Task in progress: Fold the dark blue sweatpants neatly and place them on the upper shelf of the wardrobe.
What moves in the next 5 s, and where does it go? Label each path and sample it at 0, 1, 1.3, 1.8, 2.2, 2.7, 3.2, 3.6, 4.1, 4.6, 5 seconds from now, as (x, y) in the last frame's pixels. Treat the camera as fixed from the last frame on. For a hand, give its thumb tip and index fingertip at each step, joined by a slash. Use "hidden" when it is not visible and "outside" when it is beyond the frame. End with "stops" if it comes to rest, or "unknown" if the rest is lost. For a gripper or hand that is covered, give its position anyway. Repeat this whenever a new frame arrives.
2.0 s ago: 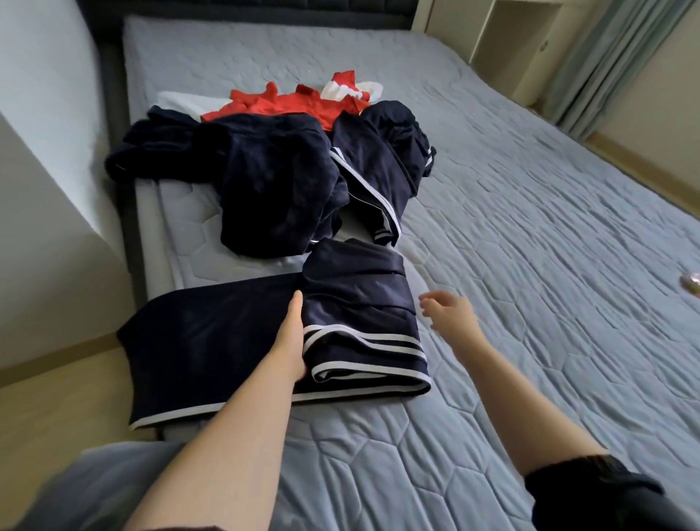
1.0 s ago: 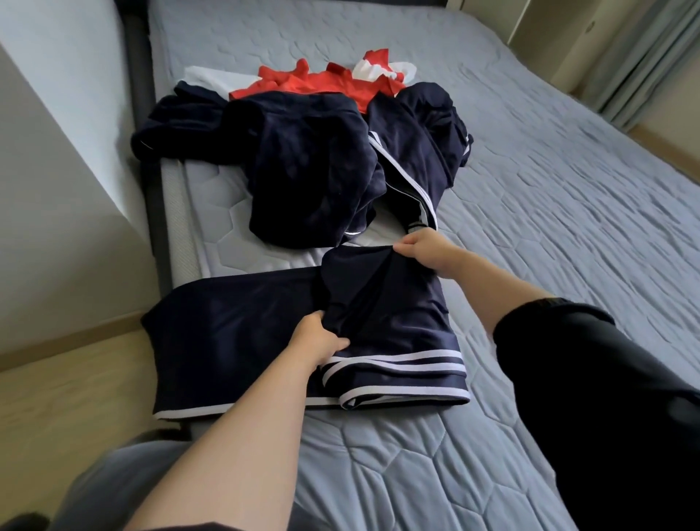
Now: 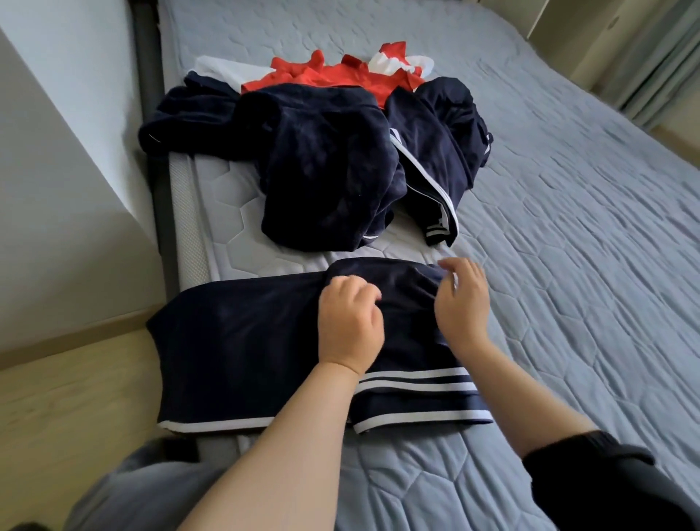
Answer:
dark blue sweatpants with white stripes: (350, 345) (361, 344) (382, 330) (409, 335) (377, 347) (388, 329) (376, 334) (375, 335) (375, 339) (368, 340) (359, 342)
left hand: (366, 299)/(377, 293) (388, 344)/(365, 306) (416, 349)/(400, 315) (394, 310)/(404, 313) (381, 312)/(358, 313) (391, 342)/(393, 323) (392, 326)/(371, 329) (383, 387)/(395, 388) (389, 404)/(385, 374) (349, 356)/(347, 330) (282, 341)/(240, 315)
right hand: (451, 277)/(440, 265) (427, 338)/(429, 338) (487, 314)/(496, 314) (473, 296)/(486, 288) (418, 315)/(422, 301) (473, 324)/(464, 326) (431, 329)/(438, 336) (435, 327)/(444, 331) (441, 399)/(434, 372) (440, 348)/(440, 324) (342, 347)/(353, 297)

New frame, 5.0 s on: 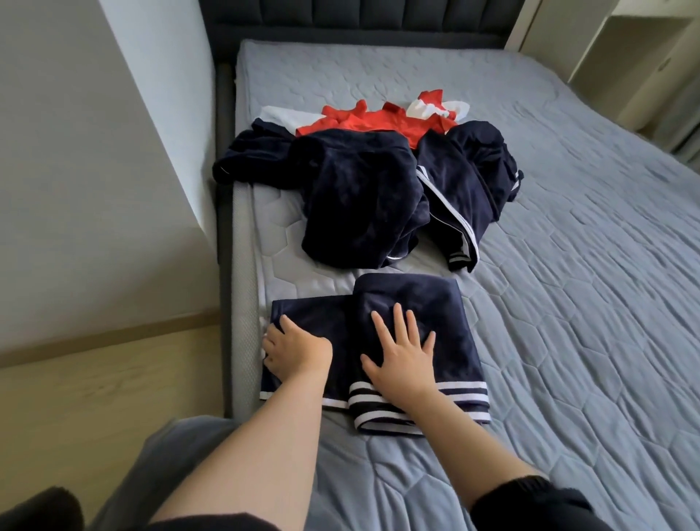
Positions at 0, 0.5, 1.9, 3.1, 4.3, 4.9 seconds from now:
dark blue sweatpants with white stripes: (377, 350) (382, 348) (400, 349) (373, 350) (383, 352) (385, 355)
left hand: (310, 342)/(278, 317) (312, 330)/(286, 332) (345, 308)/(322, 310) (333, 344)/(334, 315) (325, 327)/(282, 305) (344, 362)/(294, 313)
right hand: (362, 353)/(375, 309) (357, 356)/(372, 310) (451, 329)/(476, 323) (371, 360)/(370, 342) (429, 348)/(458, 349) (409, 308)/(419, 302)

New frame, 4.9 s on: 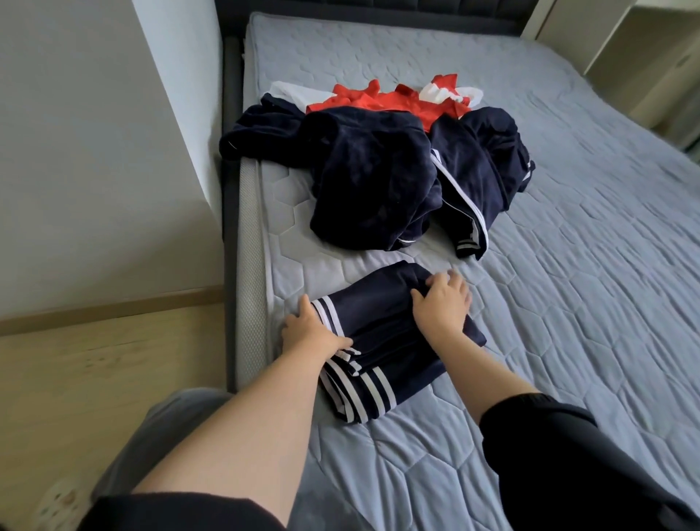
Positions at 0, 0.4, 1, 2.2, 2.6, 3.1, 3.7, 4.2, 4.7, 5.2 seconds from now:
left hand: (349, 343)/(301, 291) (354, 344)/(338, 289) (336, 316)/(325, 288) unknown
right hand: (417, 293)/(427, 287) (393, 305)/(368, 277) (402, 296)/(400, 282) unknown

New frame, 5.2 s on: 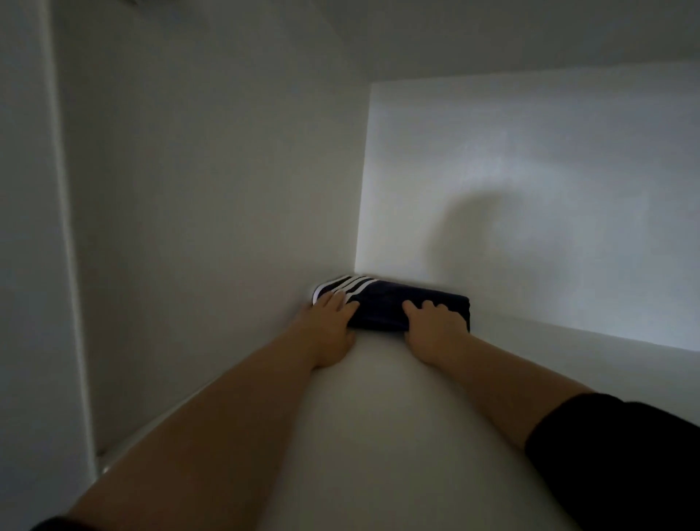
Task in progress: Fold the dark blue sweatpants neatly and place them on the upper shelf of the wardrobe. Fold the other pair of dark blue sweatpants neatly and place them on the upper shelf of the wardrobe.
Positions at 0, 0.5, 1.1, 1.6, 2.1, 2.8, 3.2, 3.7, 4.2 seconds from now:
dark blue sweatpants with white stripes: (388, 303) (393, 300) (406, 405) (406, 405) hidden hidden hidden hidden hidden
left hand: (352, 329)/(355, 293) (344, 330)/(334, 331) (454, 388)/(444, 333) unknown
right hand: (407, 325)/(406, 299) (388, 322)/(404, 295) (562, 414)/(569, 348) unknown

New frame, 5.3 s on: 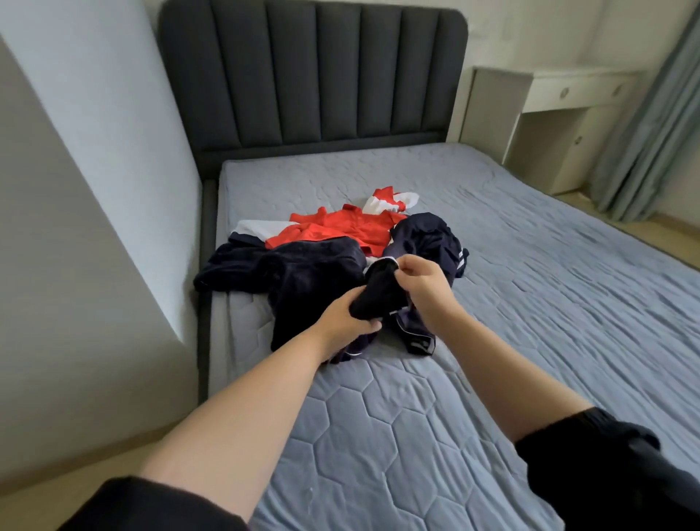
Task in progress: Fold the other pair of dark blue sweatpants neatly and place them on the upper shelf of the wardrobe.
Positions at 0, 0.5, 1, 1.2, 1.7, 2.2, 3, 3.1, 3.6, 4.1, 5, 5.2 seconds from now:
dark blue sweatpants with white stripes: (416, 268) (377, 283) (339, 296) (326, 301) (326, 298) (282, 370) (89, 325) (44, 334) outside outside outside outside
left hand: (374, 325)/(376, 299) (294, 294)/(309, 284) (262, 350)/(243, 284) (264, 330)/(243, 272) (234, 296)/(241, 290) (243, 351)/(209, 285) outside outside unknown
right hand: (395, 278)/(391, 279) (368, 349)/(363, 296) (311, 261)/(294, 270) (245, 238)/(212, 250) (354, 352)/(346, 318) (185, 219)/(157, 196) (56, 407)/outside outside outside unknown

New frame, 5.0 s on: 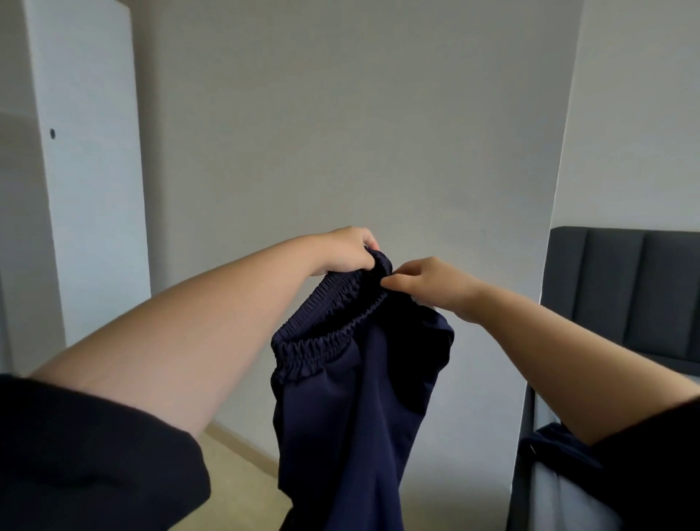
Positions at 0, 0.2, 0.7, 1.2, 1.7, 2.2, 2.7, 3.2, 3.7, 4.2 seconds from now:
dark blue sweatpants with white stripes: (355, 394) (362, 397) (405, 398) (405, 386) (381, 388) (394, 390) (383, 394) (388, 395) (389, 395) (400, 400)
left hand: (368, 262)/(381, 256) (377, 268)/(390, 261) (331, 270)/(340, 274) (323, 234)/(328, 239) (314, 247)/(322, 248) (344, 235)/(350, 267) (323, 283)/(332, 275) (310, 246)/(322, 248) (382, 257)/(381, 256) (382, 279)/(391, 286)
right hand: (380, 282)/(385, 291) (422, 282)/(418, 291) (497, 271)/(473, 267) (516, 279)/(505, 280) (499, 272)/(490, 282) (478, 244)/(462, 278) (461, 277)/(457, 276) (416, 282)/(403, 288) (423, 289)/(403, 274) (422, 293)/(424, 283)

